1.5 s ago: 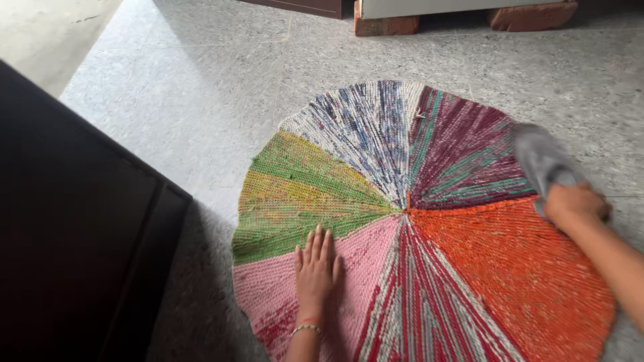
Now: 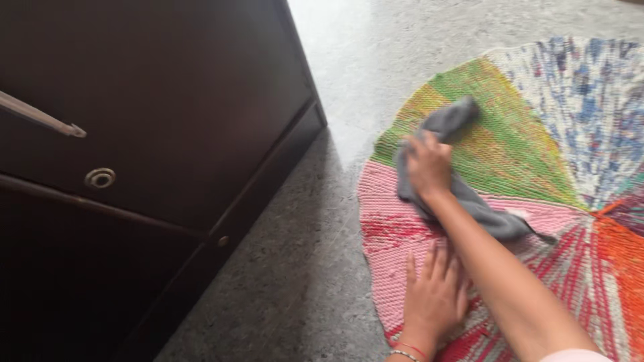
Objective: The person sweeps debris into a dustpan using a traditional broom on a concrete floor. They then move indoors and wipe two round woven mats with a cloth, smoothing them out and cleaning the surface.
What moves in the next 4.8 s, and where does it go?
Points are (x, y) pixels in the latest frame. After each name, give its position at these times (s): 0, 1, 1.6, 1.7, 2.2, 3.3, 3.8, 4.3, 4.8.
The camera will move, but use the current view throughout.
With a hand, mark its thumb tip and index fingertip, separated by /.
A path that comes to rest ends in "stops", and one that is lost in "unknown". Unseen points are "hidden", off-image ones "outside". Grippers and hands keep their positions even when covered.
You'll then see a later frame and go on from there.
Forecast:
gray cleaning cloth: (453, 176) (550, 264) outside outside (628, 296) outside (542, 356) outside outside
left hand: (466, 285)/(453, 249) (466, 285)/(460, 251) (468, 296)/(464, 257) (468, 296)/(464, 258) (466, 293)/(460, 258) (465, 296)/(455, 256) (453, 289)/(455, 255) (470, 303)/(453, 252) (618, 155)/(579, 119)
right hand: (408, 157)/(406, 141) (517, 303)/(523, 258) outside outside outside outside outside outside outside

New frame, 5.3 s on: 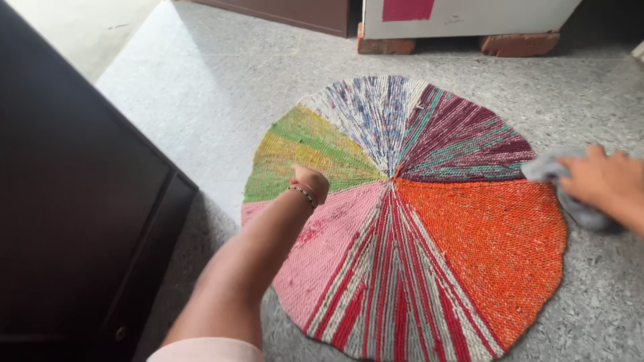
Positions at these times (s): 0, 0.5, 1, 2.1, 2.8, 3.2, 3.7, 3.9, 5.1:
gray cleaning cloth: (571, 189) (329, 181) (332, 178) (333, 110) (376, 99) (436, 152) (457, 208) (453, 201) (297, 225)
left hand: (321, 200)/(313, 193) (321, 218)/(311, 195) (312, 217)/(307, 194) (309, 212)/(307, 188) (307, 215)/(305, 192) (310, 216)/(304, 192) (339, 244)/(324, 211) (332, 229)/(322, 198) (263, 219)/(249, 202)
right hand: (561, 185)/(558, 165) (353, 199)/(346, 173) (346, 190)/(324, 177) (329, 112)/(330, 115) (373, 84)/(370, 75) (449, 159)/(441, 145) (437, 226)/(453, 196) (432, 210)/(443, 187) (306, 245)/(292, 239)

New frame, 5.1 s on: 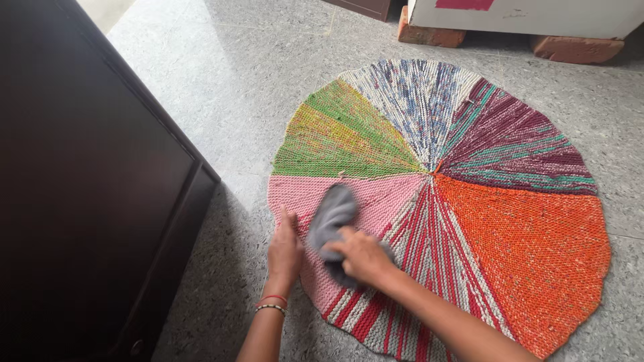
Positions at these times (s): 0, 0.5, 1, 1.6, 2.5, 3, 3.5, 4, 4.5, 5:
gray cleaning cloth: (337, 233) (290, 237) (345, 238) (394, 238) (423, 222) outside (483, 229) (455, 231) (639, 186) hidden
left hand: (297, 222)/(282, 202) (255, 240)/(245, 224) (308, 238)/(304, 226) (322, 236)/(305, 211) (332, 237)/(315, 219) (330, 244)/(315, 218) (368, 267)/(323, 214) (368, 275)/(326, 218) (492, 143)/(464, 77) unknown
right hand: (348, 258)/(330, 249) (304, 244)/(284, 238) (357, 233)/(349, 221) (430, 260)/(418, 250) (413, 253)/(406, 204) outside (502, 258)/(472, 214) (473, 252)/(441, 224) outside/(617, 170) unknown

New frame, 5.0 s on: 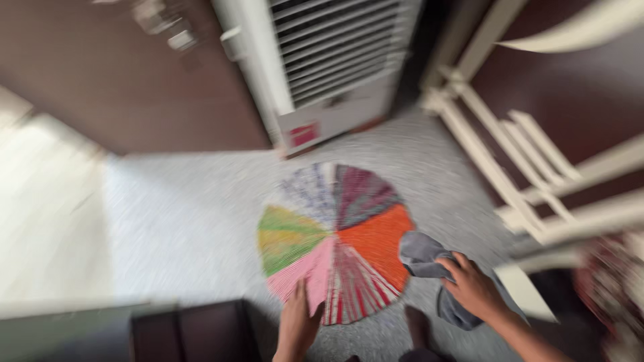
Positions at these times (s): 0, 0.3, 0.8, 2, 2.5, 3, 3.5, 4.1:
gray cleaning cloth: (443, 271) outside outside outside outside outside outside outside
left hand: (322, 306)/(298, 278) (379, 325)/(364, 287) outside outside outside outside outside outside
right hand: (442, 283)/(439, 261) outside outside outside outside outside outside outside

